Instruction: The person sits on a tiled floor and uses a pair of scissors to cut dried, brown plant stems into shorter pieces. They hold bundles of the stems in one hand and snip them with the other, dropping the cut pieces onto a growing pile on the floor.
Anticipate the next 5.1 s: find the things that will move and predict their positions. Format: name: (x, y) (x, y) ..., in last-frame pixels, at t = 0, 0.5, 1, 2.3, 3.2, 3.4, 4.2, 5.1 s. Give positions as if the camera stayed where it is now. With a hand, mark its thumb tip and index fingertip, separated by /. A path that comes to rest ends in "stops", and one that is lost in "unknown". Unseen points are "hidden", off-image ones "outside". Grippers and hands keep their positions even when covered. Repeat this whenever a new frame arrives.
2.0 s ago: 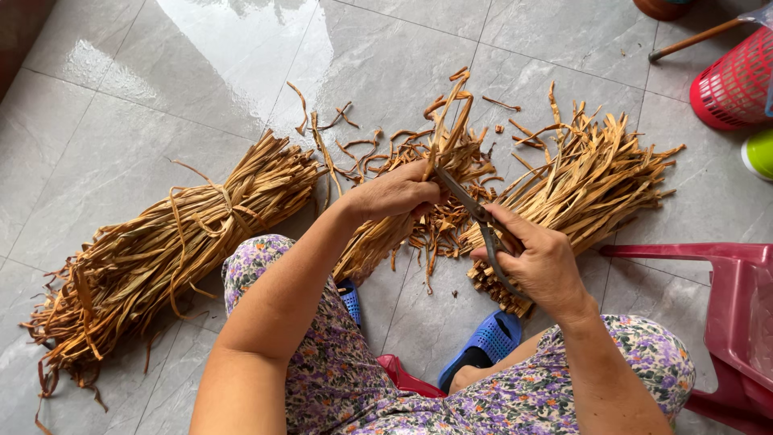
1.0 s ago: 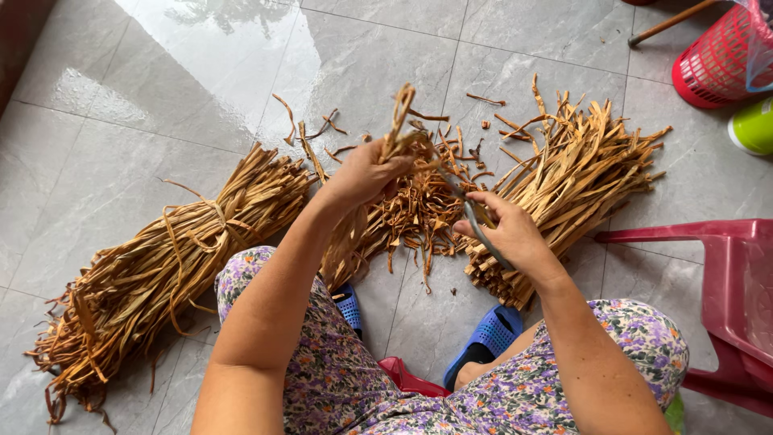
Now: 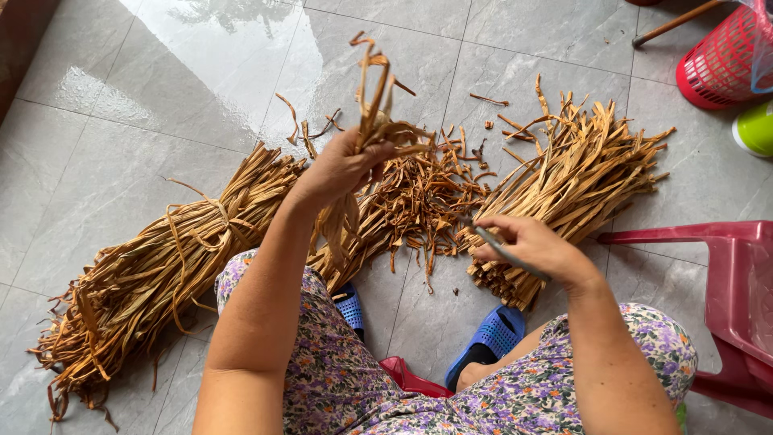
metal scissors: (498, 245) (494, 207) (491, 211) (505, 198) (481, 211) (476, 206) (492, 184) (490, 191)
thin bunch of long dried stems: (360, 157) (416, 195) (393, 174) (395, 183) (378, 170) (384, 173) (381, 169) (362, 157)
left hand: (392, 146)/(407, 139) (440, 195)/(432, 202) (406, 172)/(419, 143) (409, 189)/(426, 153) (398, 168)/(409, 153) (402, 174)/(409, 154) (400, 175)/(410, 168) (375, 148)/(393, 145)
right hand: (473, 254)/(469, 234) (471, 213)/(462, 180) (482, 239)/(499, 208) (507, 218)/(485, 193) (491, 229)/(459, 221) (493, 216)/(453, 218) (500, 200)/(466, 202) (496, 205)/(468, 201)

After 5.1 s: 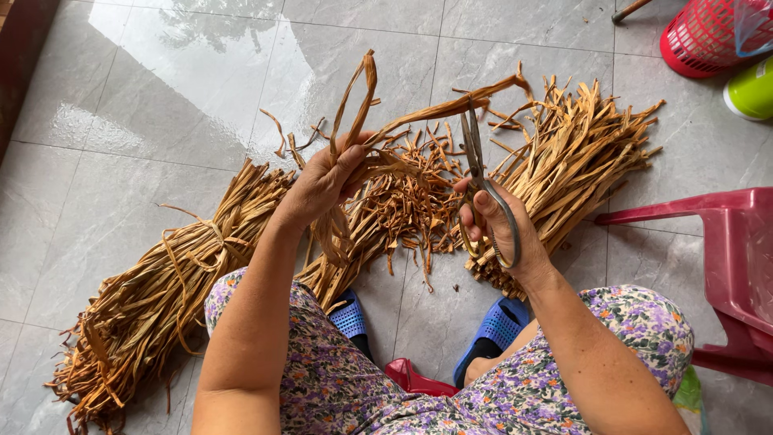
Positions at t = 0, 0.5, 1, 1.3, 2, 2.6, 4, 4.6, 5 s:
metal scissors: (478, 180) (478, 177) (487, 167) (479, 171) (512, 150) (494, 171) (550, 136) (583, 157) (434, 209)
thin bunch of long dried stems: (345, 157) (350, 155) (358, 155) (359, 156) (334, 147) (319, 144) (333, 147) (233, 122) (249, 123)
left hand: (357, 147)/(377, 141) (365, 146)/(380, 132) (373, 149)/(389, 136) (377, 153)/(394, 141) (344, 139)/(361, 130) (326, 116)/(356, 124) (344, 126)/(365, 140) (217, 90)/(248, 93) (243, 91)/(276, 96)
right hand: (483, 194)/(458, 192) (512, 182)/(457, 191) (529, 169)/(462, 179) (509, 178)/(461, 189) (531, 160)/(487, 158) (505, 177)/(475, 183) (509, 154)/(524, 133) (545, 168)/(563, 153) (433, 220)/(419, 216)

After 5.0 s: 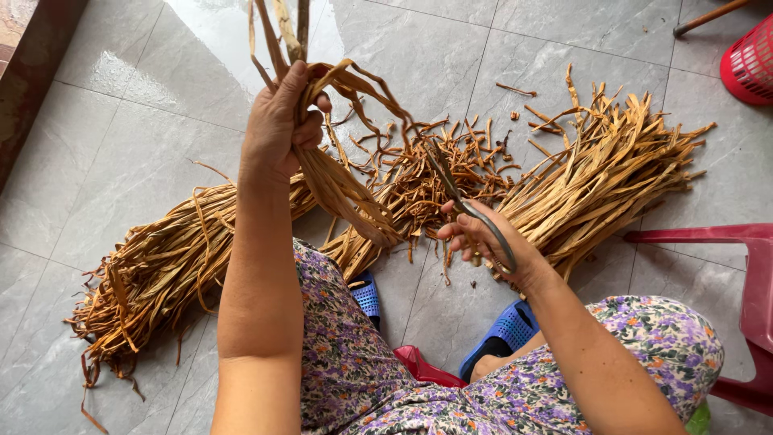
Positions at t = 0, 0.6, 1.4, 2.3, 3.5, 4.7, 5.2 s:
metal scissors: (461, 205) (457, 194) (442, 212) (464, 191) outside hidden hidden
thin bunch of long dried stems: (296, 97) (347, 120) (334, 105) (341, 109) (602, 163) hidden hidden
thick bunch of flat dried stems: (359, 244) (359, 244) (359, 244) (359, 244) (359, 244) (359, 244) (338, 246)
left hand: (295, 64)/(324, 74) (353, 91)/(378, 103) (339, 76)/(364, 88) (339, 73)/(371, 79) (554, 219)/(552, 183) (335, 230)/(319, 223) (348, 275)/(328, 262)
right hand: (460, 215)/(445, 211) (476, 193)/(437, 198) (465, 210)/(427, 227) (453, 194)/(447, 200) outside unknown

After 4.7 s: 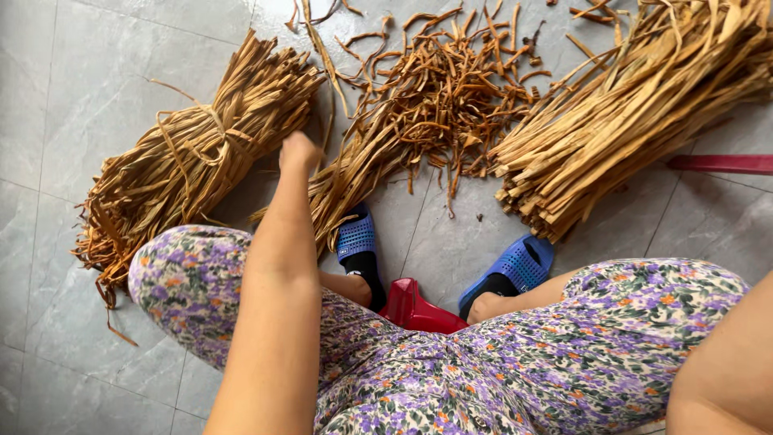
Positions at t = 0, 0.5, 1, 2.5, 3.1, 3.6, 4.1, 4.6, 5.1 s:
metal scissors: hidden hidden hidden (505, 124) (540, 113) (521, 163) (460, 89) (626, 113) (619, 99)
thick bunch of flat dried stems: (348, 175) (327, 185) (299, 153) (442, 213) (496, 224) (468, 311) (479, 281) (419, 202) (440, 225)
left hand: (330, 151)/(312, 142) (349, 200)/(327, 185) (324, 158)/(319, 149) (455, 38)/(496, 56) (418, 169)/(456, 62) (463, 227)/(509, 150) (481, 206)/(492, 165) (481, 150)/(486, 158) (478, 174)/(509, 172)

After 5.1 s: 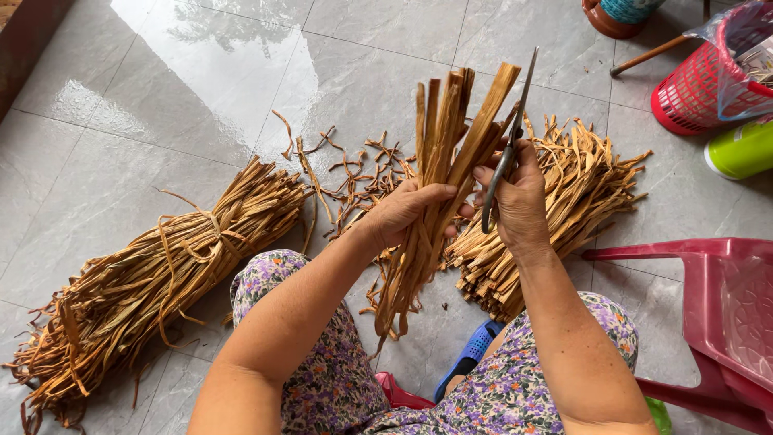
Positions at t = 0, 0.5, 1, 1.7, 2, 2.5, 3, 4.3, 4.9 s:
metal scissors: (511, 143) (576, 142) (566, 142) (555, 160) (538, 188) (530, 195) (525, 152) (500, 163) (503, 156)
thick bunch of flat dried stems: (435, 193) (424, 201) (439, 216) (414, 209) (413, 215) (400, 210) (414, 215) (428, 222) (429, 216)
left hand: (448, 186)/(465, 189) (445, 195)/(455, 188) (466, 228)/(470, 216) (433, 220)/(441, 215) (430, 229)/(437, 220) (417, 216)/(426, 222) (432, 224)/(436, 230) (448, 228)/(462, 205) (444, 203)/(451, 175)
right hand: (482, 167)/(500, 144) (521, 147)/(559, 123) (511, 147)/(547, 134) (533, 186)/(548, 131) (521, 203)/(526, 148) (514, 211)/(515, 164) (492, 184)/(509, 153) (463, 196)/(477, 156) (466, 189)/(486, 153)

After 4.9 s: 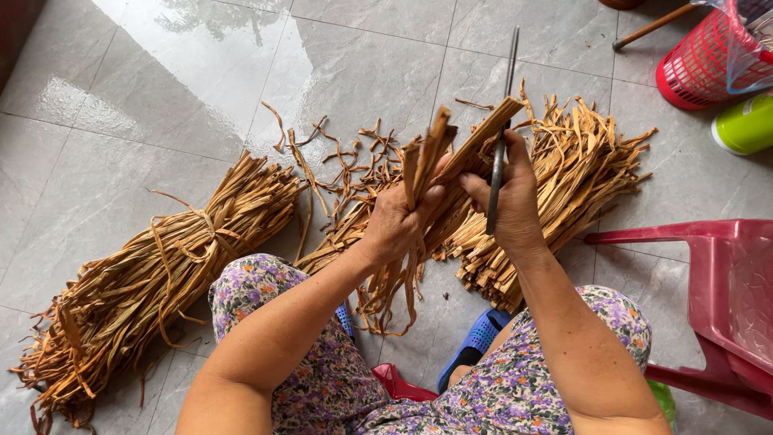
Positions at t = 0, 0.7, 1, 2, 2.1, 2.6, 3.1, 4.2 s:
metal scissors: (501, 139) (517, 134) (494, 145) (490, 182) (489, 180) (485, 181) (486, 185) (518, 175)
thick bunch of flat dried stems: (425, 205) (429, 223) (425, 227) (391, 192) (389, 192) (390, 197) (387, 194) (382, 195)
left hand: (440, 191)/(446, 161) (456, 248)/(456, 237) (454, 245)/(455, 237) (426, 193)/(421, 175) (427, 193)/(420, 163) (418, 189)/(417, 168) (417, 184)/(418, 175) (409, 184)/(409, 169)
right hand: (463, 175)/(483, 136) (466, 179)/(487, 131) (464, 181)/(477, 138) (481, 230)/(492, 176) (479, 227)/(491, 175) (477, 229)/(485, 179) (477, 226)/(476, 178) (498, 213)/(498, 171)

